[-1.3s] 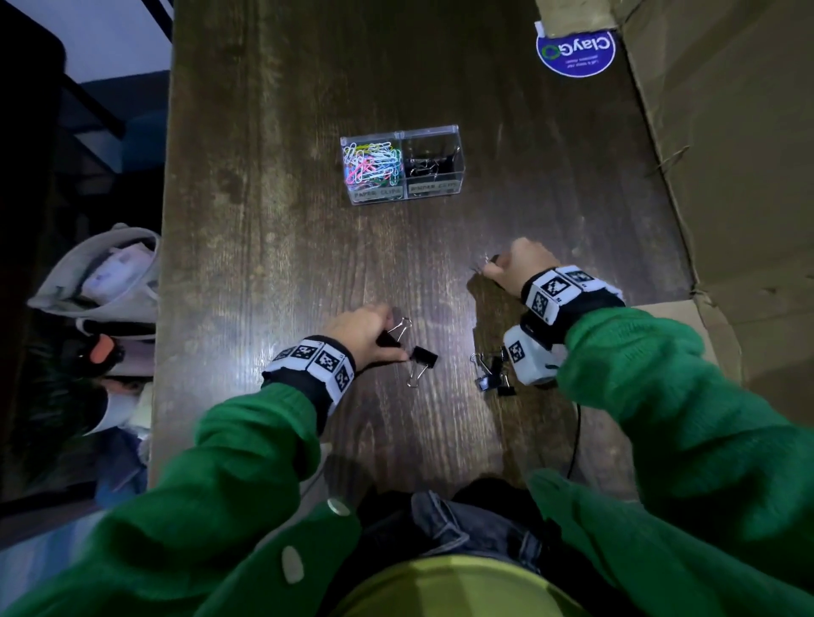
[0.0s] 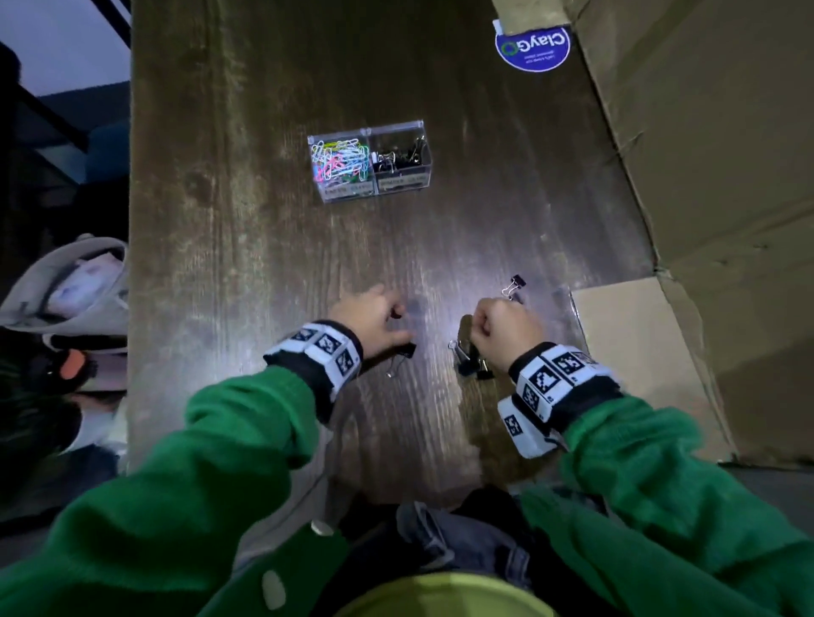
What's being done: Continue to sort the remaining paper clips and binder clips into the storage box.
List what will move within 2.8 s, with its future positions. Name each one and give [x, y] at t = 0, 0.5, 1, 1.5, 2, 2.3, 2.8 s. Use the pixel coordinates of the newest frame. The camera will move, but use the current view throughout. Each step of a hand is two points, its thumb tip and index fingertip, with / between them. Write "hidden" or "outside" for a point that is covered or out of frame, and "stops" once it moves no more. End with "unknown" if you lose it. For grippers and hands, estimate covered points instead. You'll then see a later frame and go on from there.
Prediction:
black binder clip: [464, 365] [464, 365] [464, 365] [480, 369] [444, 347] [416, 268] hidden
black binder clip: [485, 374] [485, 374] [501, 348] [529, 357] hidden hidden hidden
left hand: [414, 334]/[400, 316] [433, 353]/[439, 346] [469, 365]/[452, 341] [502, 380]/[479, 355] [453, 351]/[442, 339] [428, 274]/[416, 261] [413, 148]/[399, 122]
right hand: [478, 323]/[476, 327] [496, 332]/[482, 332] [531, 331]/[521, 338] [532, 333]/[532, 343] [532, 264]/[537, 297] [502, 269]/[525, 293] [516, 290]/[521, 286]

